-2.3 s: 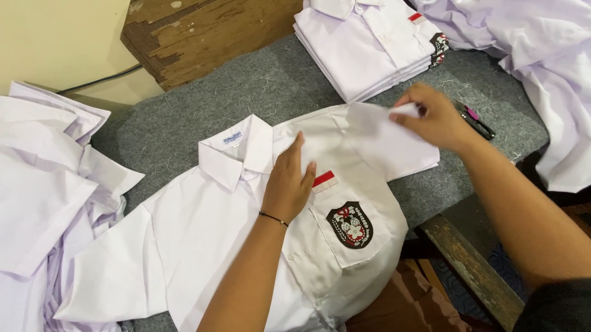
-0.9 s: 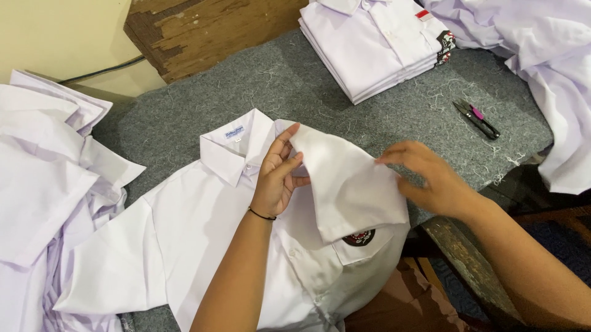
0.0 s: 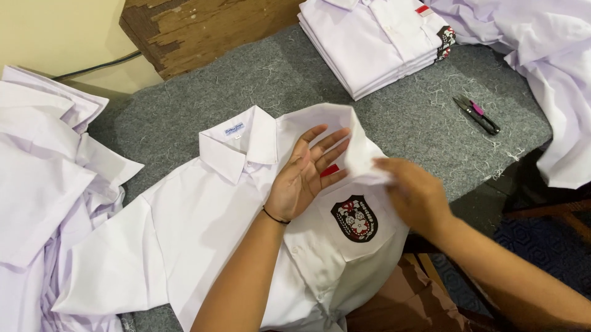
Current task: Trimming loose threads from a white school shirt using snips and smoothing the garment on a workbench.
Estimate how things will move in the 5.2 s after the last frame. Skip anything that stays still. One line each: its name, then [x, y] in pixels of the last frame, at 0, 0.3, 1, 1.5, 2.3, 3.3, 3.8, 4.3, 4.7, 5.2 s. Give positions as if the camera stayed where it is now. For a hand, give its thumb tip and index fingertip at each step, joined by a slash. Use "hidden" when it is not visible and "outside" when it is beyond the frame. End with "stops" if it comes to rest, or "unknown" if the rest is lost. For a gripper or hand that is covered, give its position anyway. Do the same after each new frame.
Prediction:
white school shirt with badge: [275, 229] [276, 229] [279, 232] [279, 232] [279, 232] [279, 232] [291, 235] [313, 229] [327, 222] [318, 230]
left hand: [309, 148]/[327, 126] [320, 155]/[329, 135] [335, 169]/[330, 153] [334, 175]/[329, 155] [335, 174]/[330, 154] [180, 226]/[160, 205] [158, 197]/[147, 181] [171, 170]/[174, 164] [131, 206]/[147, 182] [109, 241]/[105, 252]
right hand: [386, 183]/[377, 167] [427, 125]/[432, 122] [341, 147]/[338, 122] [386, 115]/[389, 93] [414, 145]/[416, 116] [336, 194]/[326, 174] [365, 111]/[369, 93] [428, 79]/[427, 92] [434, 87]/[438, 75] [327, 147]/[321, 139]

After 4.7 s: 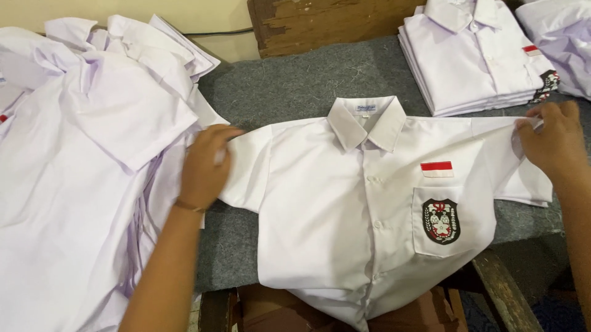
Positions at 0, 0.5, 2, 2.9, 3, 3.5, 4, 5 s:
white school shirt with badge: [377, 219] [374, 219] [350, 222] [367, 219] [367, 219] [367, 219] [367, 219] [373, 219]
left hand: [224, 149]/[242, 133] [198, 172]/[190, 180] [198, 203]/[180, 179] [228, 176]/[208, 156] [217, 181]/[209, 157] [254, 186]/[245, 162] [225, 198]/[224, 172] [264, 136]/[259, 129]
right hand: [522, 124]/[530, 114] [403, 148]/[400, 139] [195, 148]/[190, 141] [249, 173]/[250, 148] [249, 173]/[249, 147] [257, 168]/[248, 148] [257, 167]/[249, 147] [443, 125]/[443, 116]

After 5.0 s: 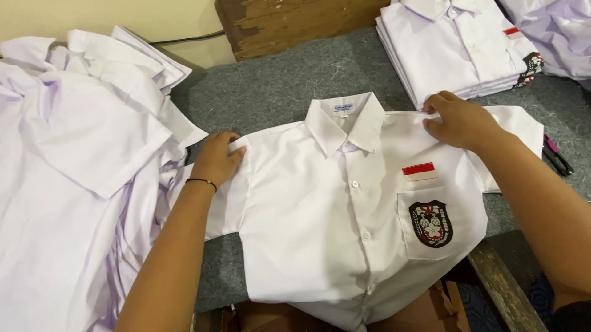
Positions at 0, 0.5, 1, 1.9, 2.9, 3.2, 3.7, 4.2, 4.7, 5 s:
white school shirt with badge: [362, 226] [353, 211] [316, 153] [322, 188] [323, 200] [325, 199] [319, 188] [318, 177] stops
left hand: [244, 146]/[238, 139] [202, 124]/[201, 128] [173, 85]/[167, 72] [222, 261]/[228, 255] [234, 324]/[216, 299] [230, 276]/[215, 261] [221, 237]/[209, 220] [330, 214]/[328, 191] [404, 147]/[379, 119] [493, 277]/[485, 225]
right hand: [428, 121]/[428, 111] [449, 83]/[451, 91] unknown

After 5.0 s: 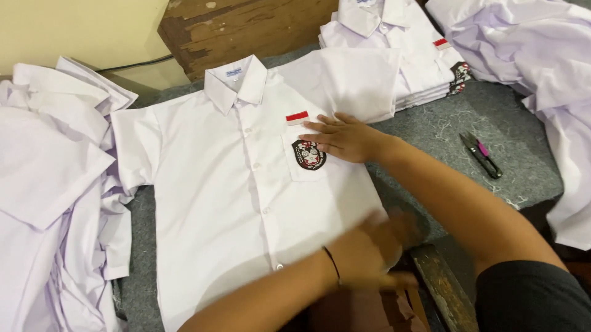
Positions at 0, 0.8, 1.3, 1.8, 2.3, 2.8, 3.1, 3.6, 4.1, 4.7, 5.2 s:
left hand: [412, 281]/[412, 229] [384, 201]/[360, 162] [339, 172]/[324, 147] [371, 211]/[377, 189] [427, 284]/[427, 233] [381, 211]/[355, 173] [435, 289]/[432, 244] [312, 221]/[296, 180] outside/[325, 321] [205, 314]/[174, 274] [109, 310]/[117, 287]
right hand: [322, 147]/[303, 137] [317, 109]/[303, 124] [317, 113]/[304, 127] [309, 117]/[303, 128] [317, 124]/[302, 129] [312, 124]/[303, 129] [311, 127]/[300, 130] [310, 136]/[300, 131] [311, 141]/[300, 130] [201, 208]/[196, 175] outside/[126, 281]

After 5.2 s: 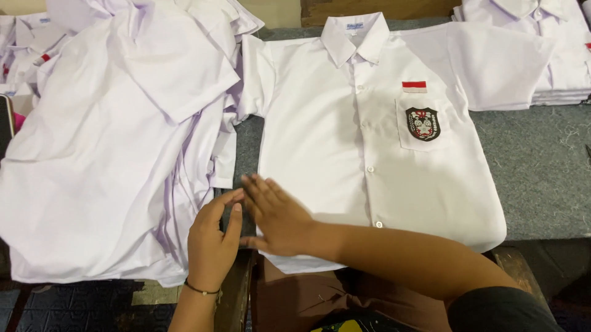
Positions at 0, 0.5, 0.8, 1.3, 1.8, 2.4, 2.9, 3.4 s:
left hand: [238, 208]/[241, 192] [223, 199]/[235, 190] [216, 194]/[232, 195] [220, 198]/[231, 195] [226, 201]/[234, 195] [227, 202]/[235, 196] [230, 203]/[237, 195] [233, 201]/[238, 195]
right hand: [237, 243]/[239, 190] [304, 151]/[315, 123] [263, 190]/[281, 148] [268, 222]/[254, 198] [250, 243]/[264, 195] [297, 188]/[315, 155] [244, 286]/[234, 236] [274, 160]/[297, 124]

